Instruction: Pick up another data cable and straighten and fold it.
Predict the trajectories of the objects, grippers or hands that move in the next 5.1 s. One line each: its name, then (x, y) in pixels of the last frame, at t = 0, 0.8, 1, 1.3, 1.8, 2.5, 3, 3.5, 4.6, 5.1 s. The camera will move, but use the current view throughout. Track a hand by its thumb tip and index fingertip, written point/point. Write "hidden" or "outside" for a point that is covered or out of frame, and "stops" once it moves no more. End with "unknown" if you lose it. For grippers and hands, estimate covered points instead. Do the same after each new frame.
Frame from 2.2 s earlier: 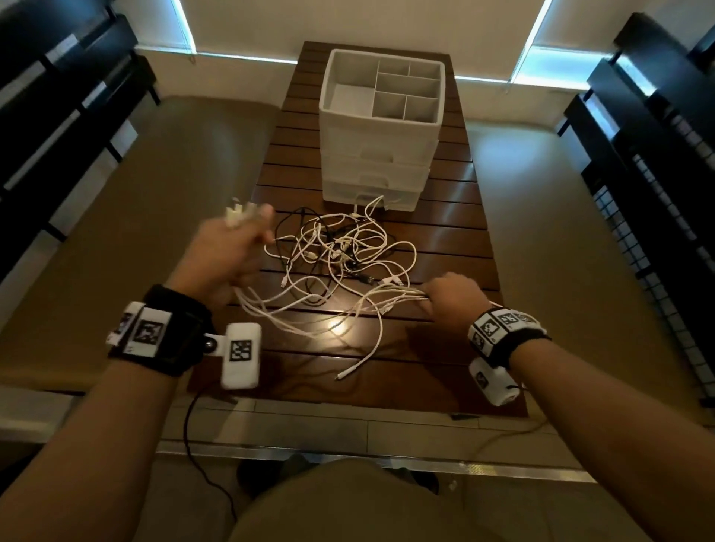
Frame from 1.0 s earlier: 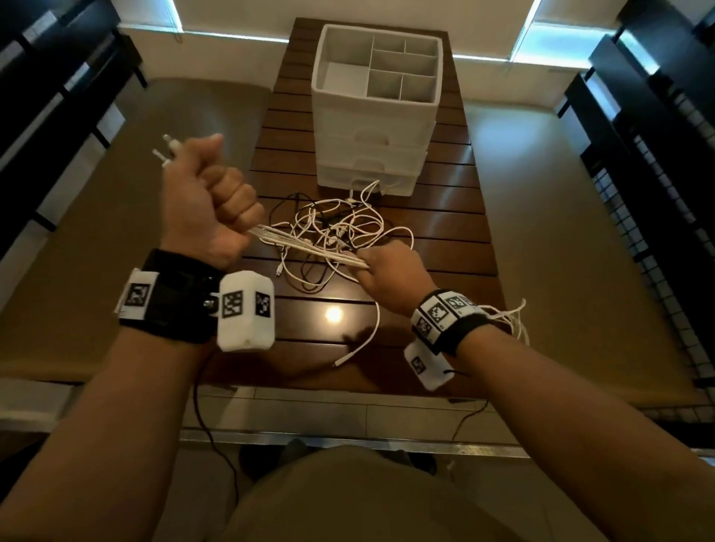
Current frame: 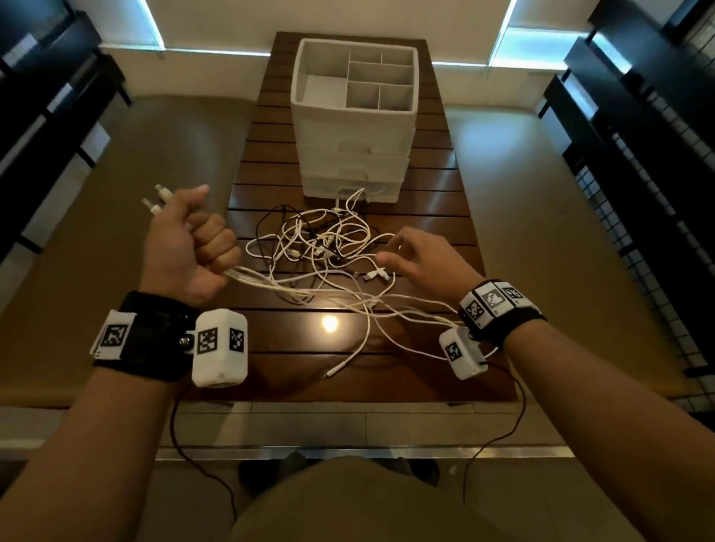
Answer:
bundle of white data cables: (318, 293) (320, 327) (323, 324) (333, 275) (337, 307) (336, 254) (327, 288) (343, 332) (339, 286) (325, 262)
white data cable: (368, 318) (330, 242) (306, 199) (298, 194) (313, 176) (283, 193) (399, 256) (349, 190) (297, 225) hidden
left hand: (209, 192)/(188, 235) (271, 231)/(261, 258) (280, 210)/(306, 229) (283, 163)/(302, 175) (310, 203)/(318, 223) (249, 118)/(289, 125) (267, 171)/(278, 193) (311, 224)/(333, 241) (310, 186)/(324, 214) (287, 163)/(299, 180)
right hand: (377, 259)/(388, 250) (330, 236)/(335, 232) (321, 192)/(321, 172) (319, 217)/(312, 179) (345, 138)/(327, 180) (321, 208)/(321, 220) (378, 211)/(374, 222) (335, 151)/(332, 134) (303, 171)/(273, 133) (279, 189)/(276, 156)

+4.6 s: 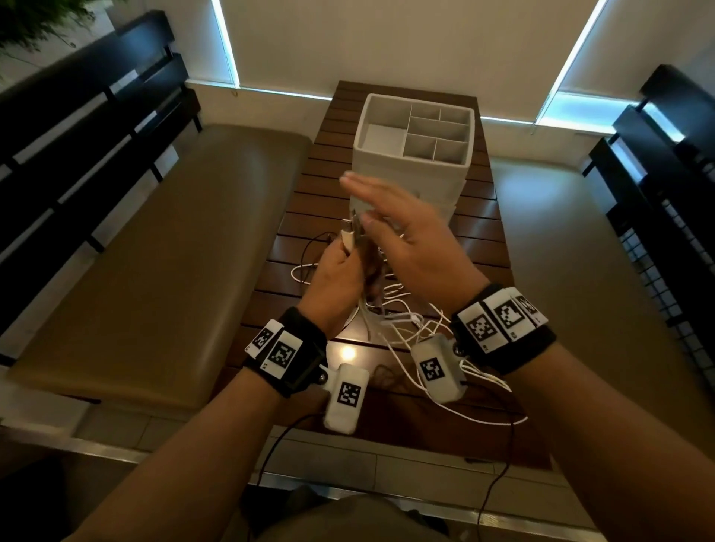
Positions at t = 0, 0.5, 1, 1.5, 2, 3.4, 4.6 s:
bundle of white data cables: (385, 324) (376, 300) (344, 270) (362, 316) (384, 341) (340, 313) (379, 325)
white data cable: hidden hidden (404, 242) (404, 242) (404, 242) (380, 221) (412, 183)
left hand: (371, 228)/(380, 255) (353, 206)/(362, 222) (254, 162)/(227, 203) (335, 217)/(326, 242) (350, 250)/(347, 275) (278, 222)/(255, 253) (342, 210)/(379, 232)
right hand: (370, 216)/(348, 180) (345, 229)/(343, 199) (395, 294)/(409, 310) (444, 313)/(465, 328) (452, 328)/(464, 337) (397, 236)/(391, 244) (408, 200)/(397, 198)

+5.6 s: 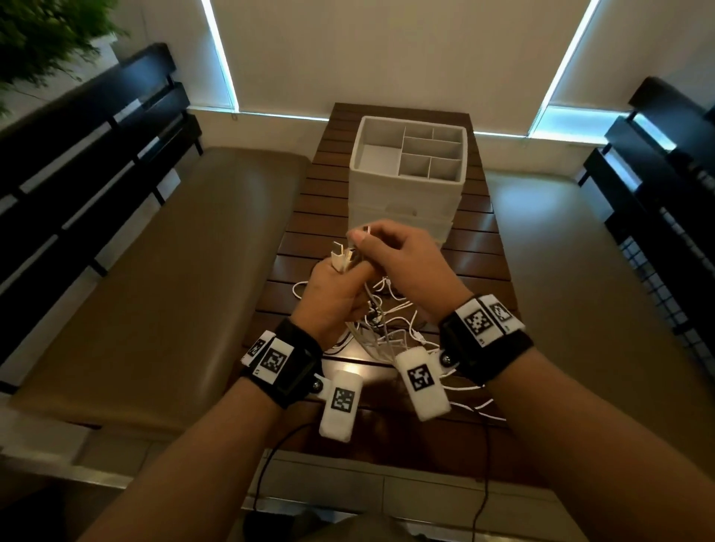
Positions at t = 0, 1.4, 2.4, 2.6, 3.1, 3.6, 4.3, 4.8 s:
bundle of white data cables: (378, 341) (377, 325) (363, 293) (354, 292) (360, 323) (341, 304) (370, 318) (349, 315)
left hand: (375, 264)/(367, 273) (351, 234)/(362, 239) (244, 198)/(214, 234) (223, 194)/(194, 230) (237, 221)/(212, 255) (322, 232)/(298, 263) (254, 232)/(234, 268) (214, 220)/(194, 255)
right hand: (357, 237)/(351, 242) (335, 243)/(338, 188) (468, 309)/(482, 325) (462, 311)/(471, 326) (458, 360)/(479, 362) (322, 318)/(334, 323) (465, 339)/(474, 362) (437, 356)/(455, 360)

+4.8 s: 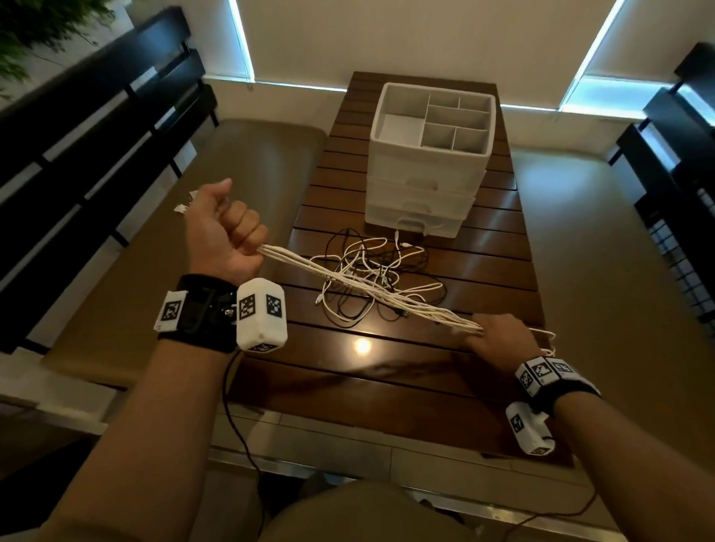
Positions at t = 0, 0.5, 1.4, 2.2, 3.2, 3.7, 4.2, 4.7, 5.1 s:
bundle of white data cables: (366, 288) (350, 313) (379, 325) (382, 316) (399, 319) (394, 300) (388, 272) (387, 284) (392, 296)
white data cable: hidden (365, 254) (390, 154) (400, 200) (388, 249) (385, 245) (396, 253) (451, 299) (452, 292)
left hand: (234, 187)/(214, 222) (242, 221)/(220, 251) (320, 200)/(298, 231) (353, 199)/(370, 212) (390, 198)/(391, 228) (315, 170)/(325, 212) (300, 166)/(281, 205) (277, 161)/(254, 198) (300, 168)/(277, 203)
right hand: (453, 333)/(471, 338) (376, 261)/(371, 263) (418, 89)/(408, 112) (433, 179)/(421, 194) (387, 265)/(391, 263) (397, 248)/(407, 264) (401, 259)/(421, 281) (472, 306)/(481, 317) (441, 327)/(464, 286)

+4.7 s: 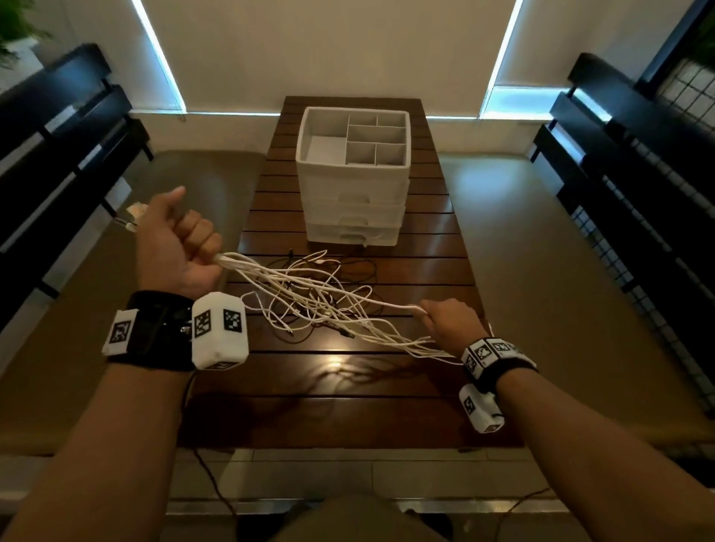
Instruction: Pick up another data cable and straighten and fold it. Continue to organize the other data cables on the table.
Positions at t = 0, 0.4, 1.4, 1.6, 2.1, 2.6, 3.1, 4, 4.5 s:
bundle of white data cables: (318, 300) (324, 311) (321, 285) (325, 287) (321, 301) (318, 335) (286, 335) (328, 338) (331, 334)
black data cable: (341, 274) (341, 274) (341, 274) (341, 274) (341, 274) (341, 274) (310, 277) (295, 102) (328, 143)
left hand: (187, 194)/(165, 233) (212, 198)/(191, 235) (205, 176)/(178, 217) (194, 174)/(174, 223) (191, 201)/(178, 245) (204, 235)/(180, 270) (222, 252)/(199, 284) (251, 210)/(283, 213) (239, 213)/(252, 232)
right hand: (412, 308)/(423, 317) (383, 333)/(403, 290) (402, 324)/(411, 338) (419, 317)/(428, 336) (408, 331)/(432, 343) (397, 296)/(392, 283) (312, 290)/(319, 297) (305, 95)/(296, 97) (341, 134)/(334, 118)

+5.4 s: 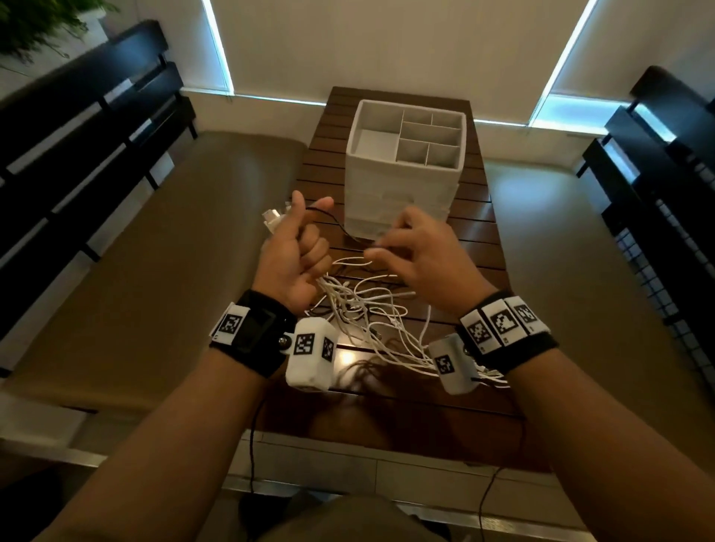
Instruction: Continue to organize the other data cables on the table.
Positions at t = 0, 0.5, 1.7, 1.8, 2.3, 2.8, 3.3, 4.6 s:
bundle of white data cables: (374, 324) (378, 332) (371, 325) (367, 318) (376, 331) (381, 325) (384, 333) (352, 271)
black data cable: (352, 236) (370, 235) (357, 284) (365, 274) (373, 275) (398, 272) (403, 277) (375, 279)
left hand: (297, 196)/(331, 205) (345, 212)/(364, 230) (324, 207)/(338, 222) (310, 200)/(327, 210) (336, 213)/(351, 229) (326, 207)/(346, 227) (369, 221)/(359, 233) (332, 186)/(300, 228)
right hand: (368, 253)/(368, 250) (365, 271)/(367, 232) (363, 302)/(361, 284) (369, 292)/(384, 310) (361, 280)/(370, 225) (382, 287)/(389, 291) (378, 260)/(379, 260) (347, 280)/(359, 293)

